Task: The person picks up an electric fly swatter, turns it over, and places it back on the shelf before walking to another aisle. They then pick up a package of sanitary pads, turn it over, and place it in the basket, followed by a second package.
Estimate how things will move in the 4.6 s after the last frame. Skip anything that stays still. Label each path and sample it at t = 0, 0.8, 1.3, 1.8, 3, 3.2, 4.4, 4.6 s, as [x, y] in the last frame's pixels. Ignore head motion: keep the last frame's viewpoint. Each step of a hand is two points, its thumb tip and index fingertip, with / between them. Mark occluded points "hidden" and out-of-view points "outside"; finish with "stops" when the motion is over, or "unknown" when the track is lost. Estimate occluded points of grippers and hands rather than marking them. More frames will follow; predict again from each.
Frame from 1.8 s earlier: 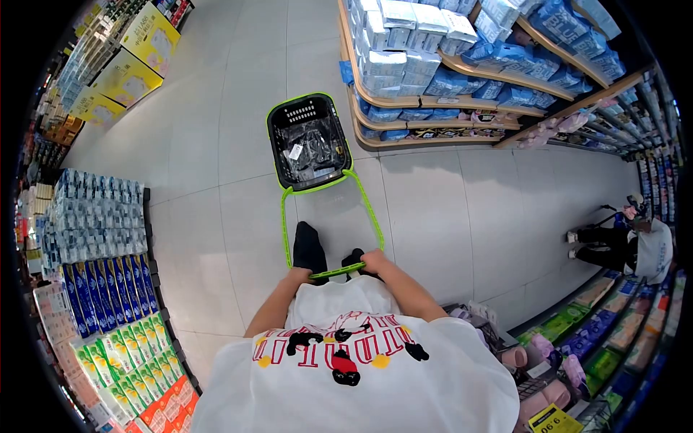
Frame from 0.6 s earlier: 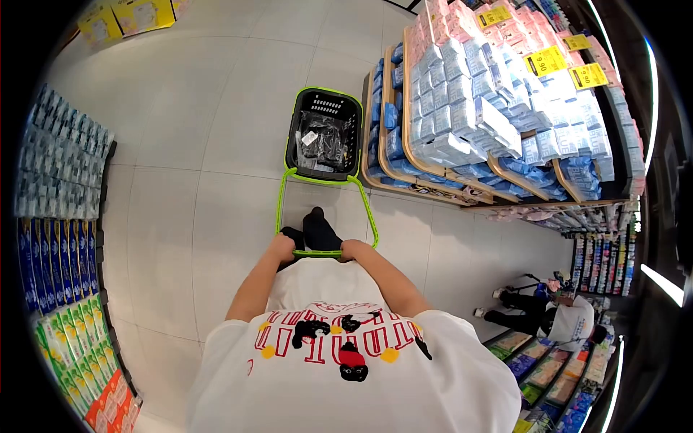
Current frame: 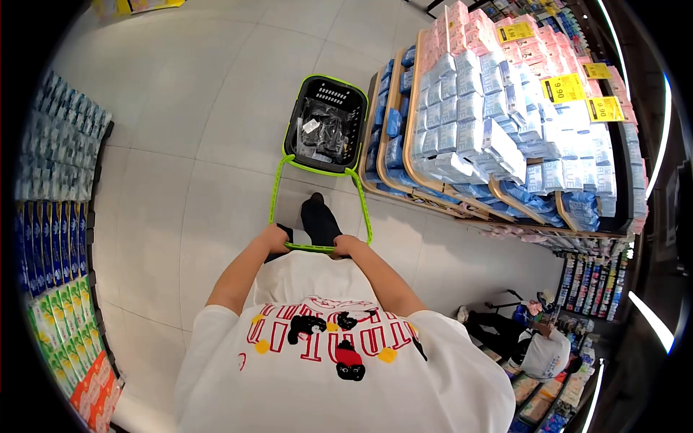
black wheeled shopping basket with green handle: [326, 126] [342, 90] [339, 76] [340, 67] [357, 43] [357, 39] [360, 29] [362, 30]
left hand: [285, 248]/[281, 243] [312, 183]/[307, 180] [299, 148]/[296, 148] [291, 126]/[288, 127] [331, 75]/[328, 77] [331, 64]/[328, 67] [352, 50]/[344, 50] [356, 41]/[350, 42]
right hand: [333, 256]/[340, 251] [371, 189]/[375, 187] [363, 161]/[365, 159] [354, 143]/[358, 143] [388, 95]/[388, 94] [392, 80]/[392, 79] [380, 96]/[386, 101] [376, 114]/[373, 121]

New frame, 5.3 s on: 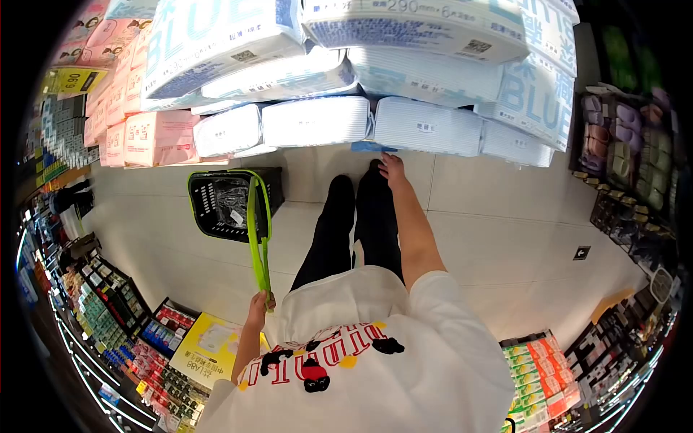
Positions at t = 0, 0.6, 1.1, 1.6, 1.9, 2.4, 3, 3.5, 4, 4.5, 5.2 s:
black wheeled shopping basket with green handle: [231, 206] [226, 211] [213, 227] stops
blue package of sanitary pads: [374, 147] [367, 150] [301, 244] [215, 293] [203, 336] [191, 359] [195, 348] [204, 349] [195, 353] [215, 280] [208, 308]
left hand: [265, 287]/[270, 296] [243, 277]/[256, 279] [256, 262]/[230, 229] [211, 305]/[203, 269] [195, 330]/[178, 283] [183, 353]/[144, 303] [183, 340]/[151, 292] [207, 359]/[161, 307] [195, 340]/[163, 287] [198, 311]/[174, 264] [194, 329]/[169, 281]
right hand: [381, 149]/[386, 153] [372, 151]/[373, 151] [334, 254]/[329, 246] [269, 376]/[264, 359] [242, 371]/[247, 325] [236, 376]/[247, 351] [231, 373]/[250, 337] [246, 366]/[270, 334] [248, 401]/[254, 397] unknown

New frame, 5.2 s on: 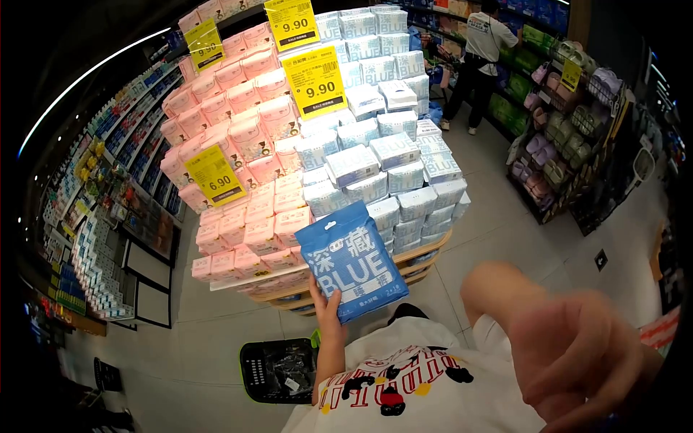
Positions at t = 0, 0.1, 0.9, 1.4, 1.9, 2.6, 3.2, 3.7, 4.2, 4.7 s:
blue package of sanitary pads: [352, 262] [352, 261] [366, 263] [369, 264] [370, 269] [347, 268] [338, 269] [364, 258] [371, 257] [371, 257]
left hand: [336, 288]/[316, 269] [337, 288]/[316, 268] [349, 287]/[329, 266] [356, 287]/[332, 267] [354, 291]/[333, 268] [336, 292]/[314, 271] [329, 305]/[296, 274] [349, 302]/[320, 268] [365, 308]/[333, 271] [362, 316]/[327, 276]

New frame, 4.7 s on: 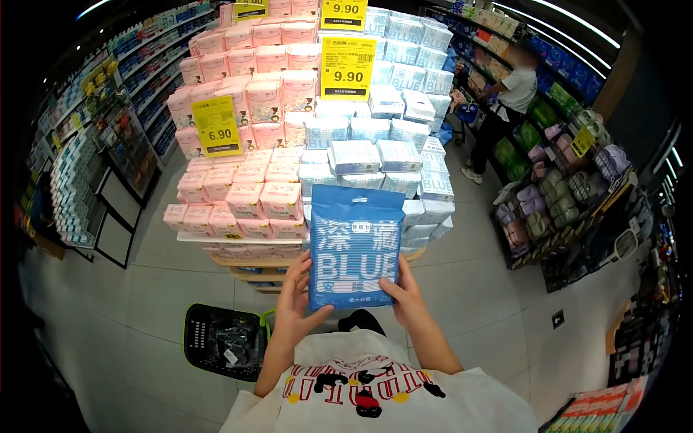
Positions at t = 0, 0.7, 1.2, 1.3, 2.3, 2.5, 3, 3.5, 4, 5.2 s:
blue package of sanitary pads: [355, 248] [349, 247] [344, 249] [344, 246] [344, 244] [343, 246] [339, 244] [328, 246] stops
left hand: [332, 303]/[308, 255] [325, 309]/[297, 260] [319, 309]/[295, 265] [319, 306]/[295, 264] [315, 302]/[298, 264] [314, 304]/[298, 265] [311, 305]/[291, 260] [304, 306]/[283, 265] [306, 306]/[283, 261] [313, 301]/[291, 257]
right hand: [379, 279]/[389, 246] [366, 309]/[397, 243] [368, 308]/[390, 242] [369, 304]/[388, 240] [376, 300]/[387, 243] [373, 301]/[386, 246] [369, 300]/[383, 242] [360, 303]/[372, 243] [360, 301]/[374, 240] [365, 308]/[375, 247]

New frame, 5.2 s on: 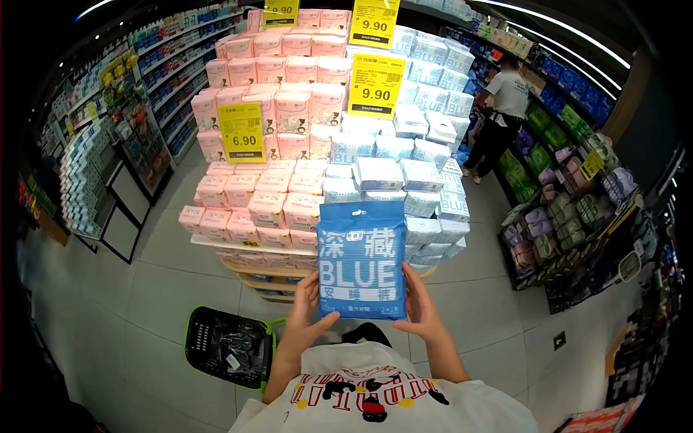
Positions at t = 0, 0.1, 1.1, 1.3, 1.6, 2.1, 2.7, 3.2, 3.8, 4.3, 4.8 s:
blue package of sanitary pads: [362, 261] [364, 263] [363, 286] [366, 287] [372, 276] [364, 272] [357, 275] [357, 273] [360, 274] [368, 272] [367, 277]
left hand: [340, 313]/[319, 269] [344, 315]/[324, 269] [354, 335]/[336, 279] [360, 338]/[344, 278] [357, 342]/[341, 274] [352, 311]/[336, 274] [340, 304]/[328, 275] [324, 293]/[327, 273] [334, 297]/[328, 274] [347, 298]/[328, 265] [347, 307]/[330, 272]
right hand: [391, 321]/[403, 263] [399, 320]/[403, 267] [374, 312]/[378, 267] [377, 315]/[392, 259] [388, 302]/[406, 255] [393, 294]/[407, 255] [390, 295]/[390, 268] [387, 294]/[383, 269] [385, 297]/[384, 270] [388, 297]/[389, 270] [388, 309]/[392, 275]

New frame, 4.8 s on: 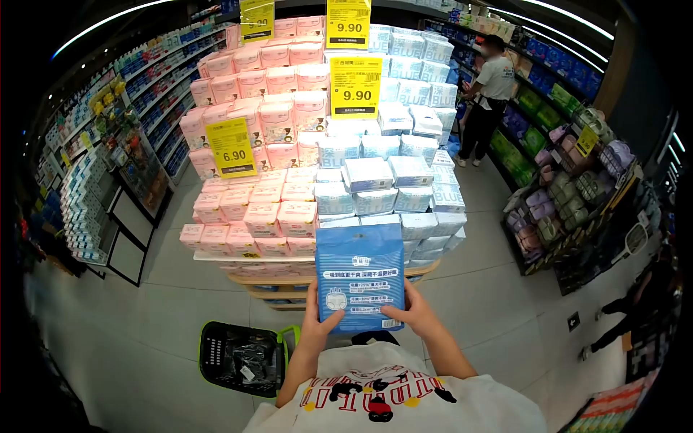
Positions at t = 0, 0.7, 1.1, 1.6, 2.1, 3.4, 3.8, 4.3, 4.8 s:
blue package of sanitary pads: [361, 277] [349, 276] [354, 275] [360, 280] [351, 292] [329, 300] [332, 314] [345, 317] [342, 324]
left hand: [343, 308]/[324, 275] [337, 297]/[315, 271] [341, 295]/[327, 273] [348, 296]/[334, 268] [341, 317]/[351, 285] [299, 308]/[309, 299] [311, 318]/[314, 313] [335, 325]/[327, 313] [332, 332]/[324, 323]
right hand: [383, 307]/[386, 273] [366, 301]/[376, 270] [376, 302]/[378, 271] [378, 308]/[382, 268] [369, 320]/[367, 278] [348, 309]/[357, 277] [346, 331]/[354, 294] [356, 329]/[357, 316] [353, 332]/[355, 324]

